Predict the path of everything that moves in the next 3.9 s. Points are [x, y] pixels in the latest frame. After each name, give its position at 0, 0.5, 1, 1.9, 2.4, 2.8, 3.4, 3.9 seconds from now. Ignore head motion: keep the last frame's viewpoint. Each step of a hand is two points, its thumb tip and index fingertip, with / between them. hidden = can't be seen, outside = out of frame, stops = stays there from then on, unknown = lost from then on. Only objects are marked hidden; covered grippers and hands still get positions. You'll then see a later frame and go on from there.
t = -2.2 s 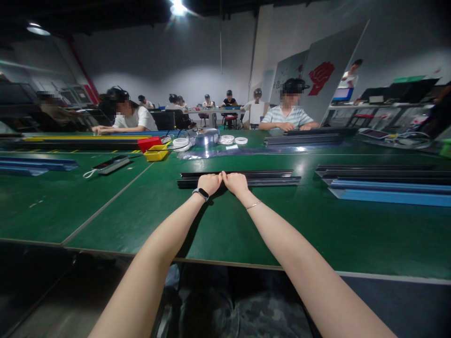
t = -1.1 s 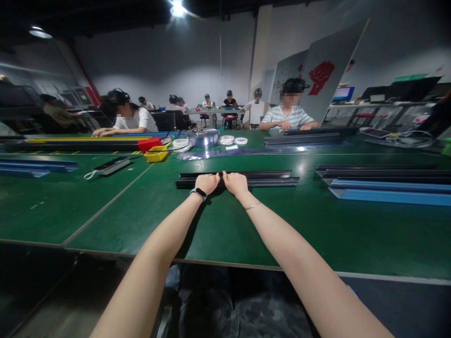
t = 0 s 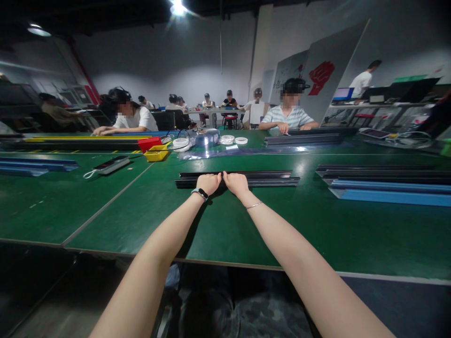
right hand: [225, 175]/[229, 179] [218, 186]/[222, 179] stops

